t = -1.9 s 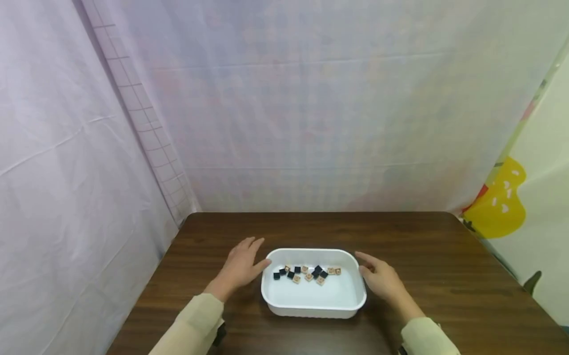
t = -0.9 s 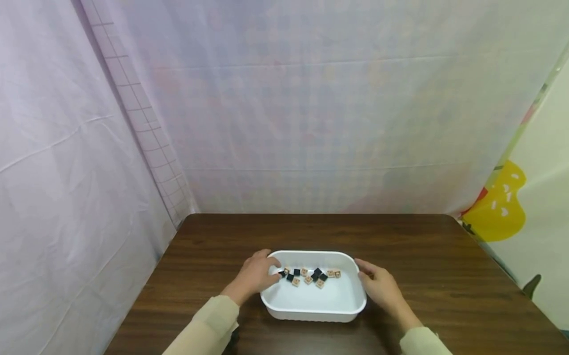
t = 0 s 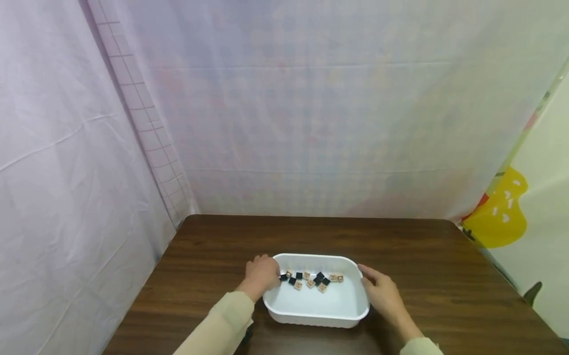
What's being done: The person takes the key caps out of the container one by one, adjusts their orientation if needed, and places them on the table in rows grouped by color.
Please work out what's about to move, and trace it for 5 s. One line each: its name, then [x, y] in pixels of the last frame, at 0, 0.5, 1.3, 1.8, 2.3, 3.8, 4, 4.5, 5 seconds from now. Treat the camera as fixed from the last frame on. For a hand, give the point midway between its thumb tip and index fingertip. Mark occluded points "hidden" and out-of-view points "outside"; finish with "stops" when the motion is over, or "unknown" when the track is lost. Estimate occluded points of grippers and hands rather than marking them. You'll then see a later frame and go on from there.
black key cap: hidden hidden [284, 267] [289, 263] [279, 258] [240, 268] stops
left hand: [286, 279] [285, 279] [293, 266] [301, 261] [290, 256] [250, 266] [250, 267] [248, 265] [250, 254]

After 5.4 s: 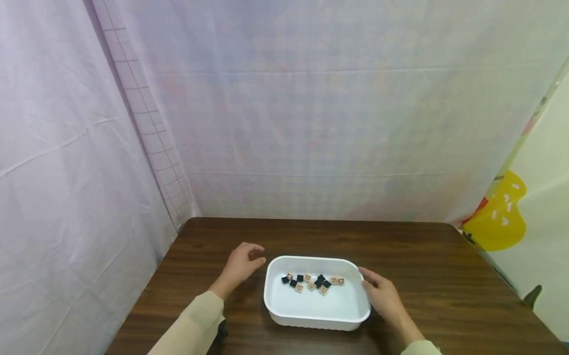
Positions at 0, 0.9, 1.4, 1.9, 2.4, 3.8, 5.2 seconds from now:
black key cap: [293, 283] [293, 283] [293, 283] [293, 283] [295, 280] [299, 273] [292, 267]
left hand: [273, 253] [301, 276] [302, 280] [302, 283] [303, 279] [307, 271] [302, 265]

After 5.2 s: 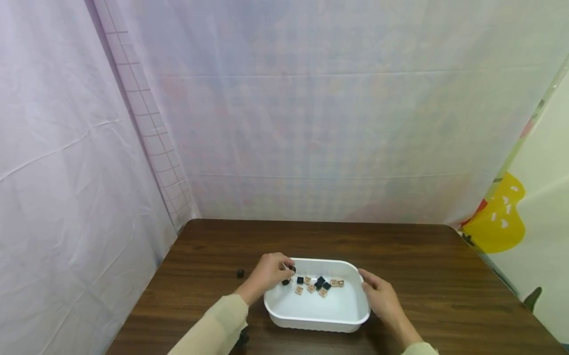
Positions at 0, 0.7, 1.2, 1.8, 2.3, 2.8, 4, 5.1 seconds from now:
black key cap: [293, 268] [261, 257] [234, 262] [233, 271] stops
left hand: [302, 266] [271, 254] [244, 260] [241, 269] [243, 270] [245, 263] [294, 277] [295, 276]

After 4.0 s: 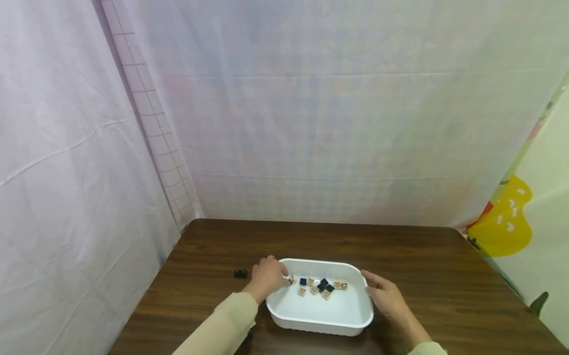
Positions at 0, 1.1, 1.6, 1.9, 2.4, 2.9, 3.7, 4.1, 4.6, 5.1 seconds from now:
black key cap: [289, 282] [290, 278] [298, 267] [300, 266] [298, 266] [288, 264] [236, 256] [230, 267] [231, 271] [231, 272]
left hand: [297, 278] [298, 277] [306, 266] [308, 266] [308, 262] [298, 262] [245, 255] [239, 265] stops

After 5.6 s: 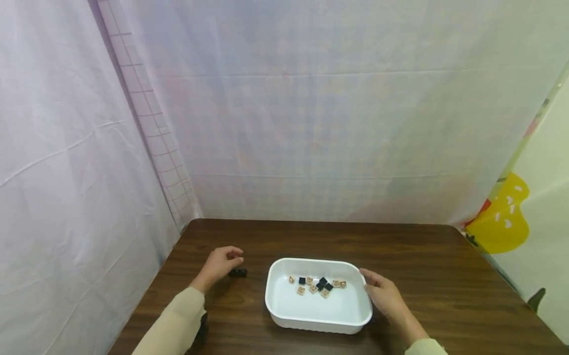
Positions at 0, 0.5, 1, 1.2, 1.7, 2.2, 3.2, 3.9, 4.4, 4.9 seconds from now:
black key cap: [302, 280] [302, 280] [302, 280] [302, 280] [302, 282] [303, 280] [298, 265] [299, 267] [296, 262] [288, 258]
left hand: [251, 254] [289, 257] [306, 273] [308, 275] [310, 279] [311, 278] [306, 264] [308, 266] [306, 262] [300, 256]

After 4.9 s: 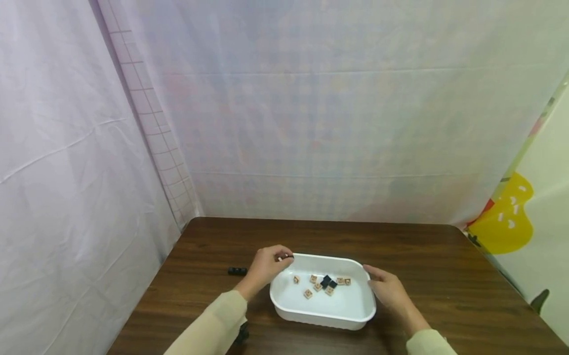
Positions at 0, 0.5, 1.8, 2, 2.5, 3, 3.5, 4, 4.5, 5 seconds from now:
black key cap: [289, 256] [284, 258] [222, 264] [223, 267] stops
left hand: [301, 255] [294, 254] [233, 263] [233, 265] [234, 266] [238, 258] [275, 250] [320, 263] [331, 277] [326, 280]

